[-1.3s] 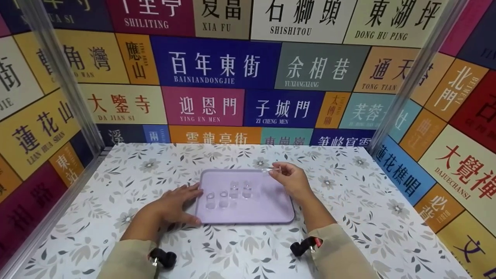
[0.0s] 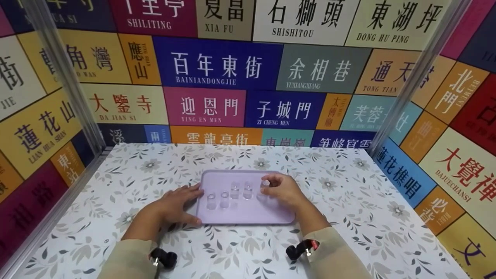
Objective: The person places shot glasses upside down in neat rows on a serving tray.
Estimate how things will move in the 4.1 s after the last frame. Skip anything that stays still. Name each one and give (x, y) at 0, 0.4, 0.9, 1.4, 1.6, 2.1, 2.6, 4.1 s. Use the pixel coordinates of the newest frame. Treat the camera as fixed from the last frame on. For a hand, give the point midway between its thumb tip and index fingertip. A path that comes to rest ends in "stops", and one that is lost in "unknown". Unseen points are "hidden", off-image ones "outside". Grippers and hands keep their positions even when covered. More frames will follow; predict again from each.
right hand: (267, 182) (264, 187) (264, 186) (274, 175) (281, 171) (292, 166) (299, 165) (294, 174)

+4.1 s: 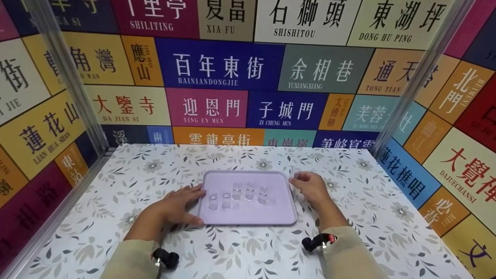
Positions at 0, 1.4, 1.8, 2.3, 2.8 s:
clear shot glass: (294, 181) (285, 185) (280, 190) (276, 195) (276, 196)
right hand: (296, 174) (287, 178) (283, 182) (279, 188) (279, 188)

